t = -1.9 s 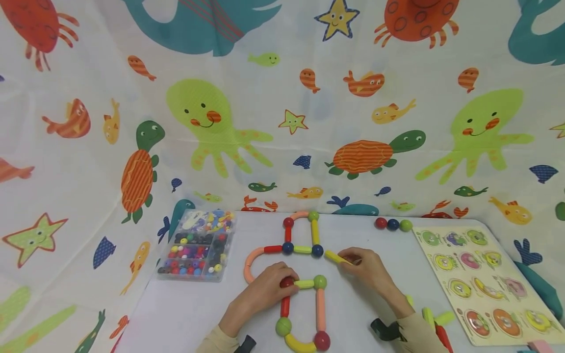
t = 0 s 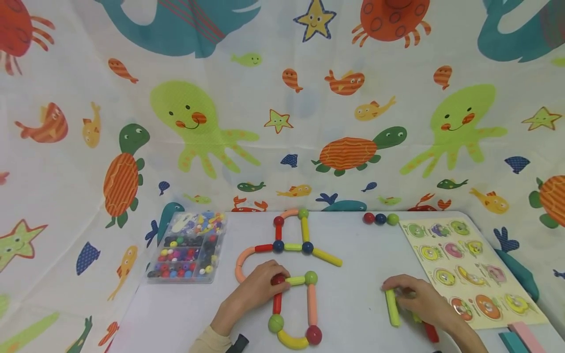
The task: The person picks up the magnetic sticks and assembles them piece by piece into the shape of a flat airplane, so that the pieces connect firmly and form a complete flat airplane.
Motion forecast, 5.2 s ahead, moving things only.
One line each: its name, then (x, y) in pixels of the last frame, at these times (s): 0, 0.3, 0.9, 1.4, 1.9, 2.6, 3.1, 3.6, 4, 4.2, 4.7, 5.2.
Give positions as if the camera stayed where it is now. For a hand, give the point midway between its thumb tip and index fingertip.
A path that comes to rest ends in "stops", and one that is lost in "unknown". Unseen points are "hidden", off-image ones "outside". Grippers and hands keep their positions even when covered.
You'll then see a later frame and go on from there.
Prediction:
long light-green magnetic stick: (392, 307) (373, 295) (344, 275) (332, 274) stops
green magnetic ball: (393, 219) (393, 219) (393, 219) (393, 219) (393, 219) (393, 219) (392, 219) (393, 219) (394, 221) (393, 223) (360, 252) (349, 263)
right hand: (384, 295) (375, 296) (348, 276) (336, 274) (337, 271) (382, 224) (394, 214) (392, 218) (393, 220) (391, 222) (358, 252) (347, 263)

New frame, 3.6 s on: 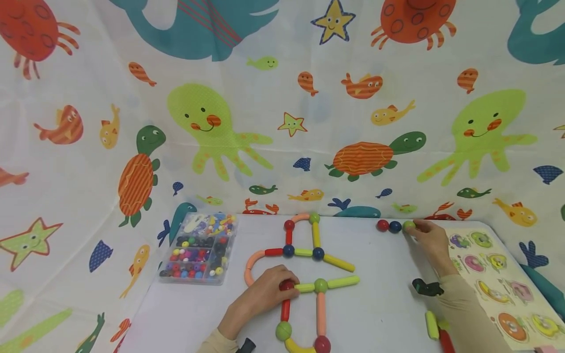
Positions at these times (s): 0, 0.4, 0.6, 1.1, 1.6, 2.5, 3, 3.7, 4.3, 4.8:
green magnetic ball: (409, 227) (409, 229) (408, 231) (373, 261) (361, 271) stops
left hand: (295, 293) (295, 292) (295, 292) (295, 292) (295, 292) (328, 263) (331, 263) (339, 270) (336, 283) (321, 276)
right hand: (408, 226) (408, 228) (406, 230) (371, 260) (359, 272) stops

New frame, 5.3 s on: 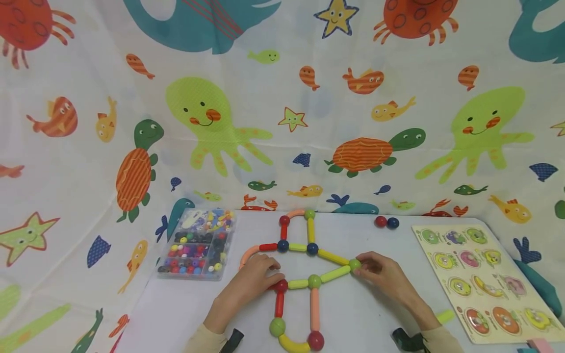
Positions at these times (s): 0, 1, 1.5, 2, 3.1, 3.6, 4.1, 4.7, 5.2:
short light-green magnetic stick: (446, 317) (446, 317) (445, 316) (440, 305) (370, 263) (366, 271) (371, 267) (371, 260) (368, 258)
right hand: (352, 266) (427, 289) (436, 316) (432, 306) (370, 261) (363, 271) (363, 270) (363, 263) (361, 259)

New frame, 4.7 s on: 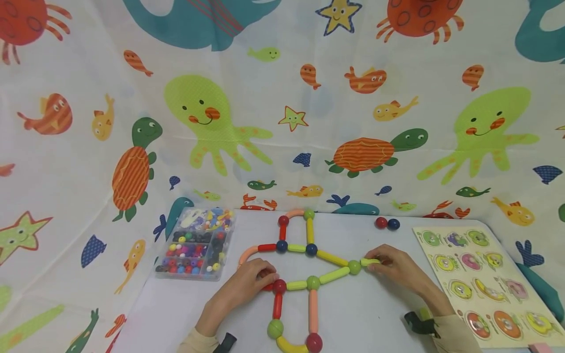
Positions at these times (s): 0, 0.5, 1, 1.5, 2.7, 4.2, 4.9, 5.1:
short light-green magnetic stick: (425, 315) (425, 315) (425, 315) (427, 319) (368, 276) stops
right hand: (363, 265) (361, 261) (395, 271) (418, 317) (361, 278) (400, 218) (390, 222) (391, 223)

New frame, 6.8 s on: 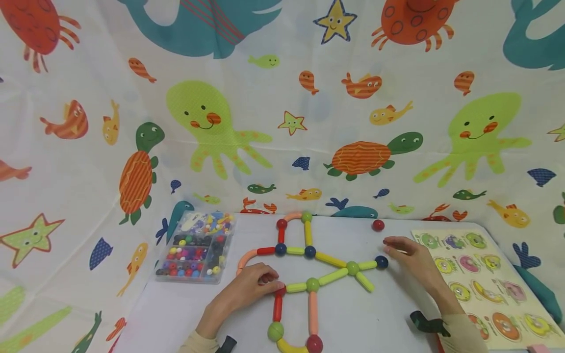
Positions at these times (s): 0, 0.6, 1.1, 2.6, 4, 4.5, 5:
red magnetic ball: (378, 226) (377, 226) (378, 226) (382, 292) stops
short red magnetic stick: (441, 344) (441, 344) (441, 344) (441, 344) (441, 344) (439, 341) (409, 291)
right hand: (382, 243) (379, 221) (376, 223) (376, 292) (436, 316) (428, 338) (403, 285)

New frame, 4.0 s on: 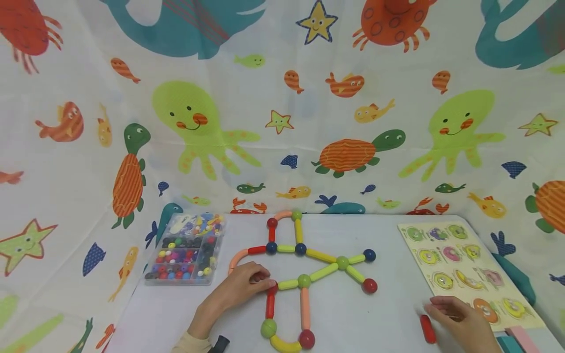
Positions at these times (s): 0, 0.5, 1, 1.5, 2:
short red magnetic stick: (427, 329) (426, 328) (397, 281) (373, 270) (371, 271)
right hand: (423, 305) (416, 326) (391, 277) (370, 267) (368, 266)

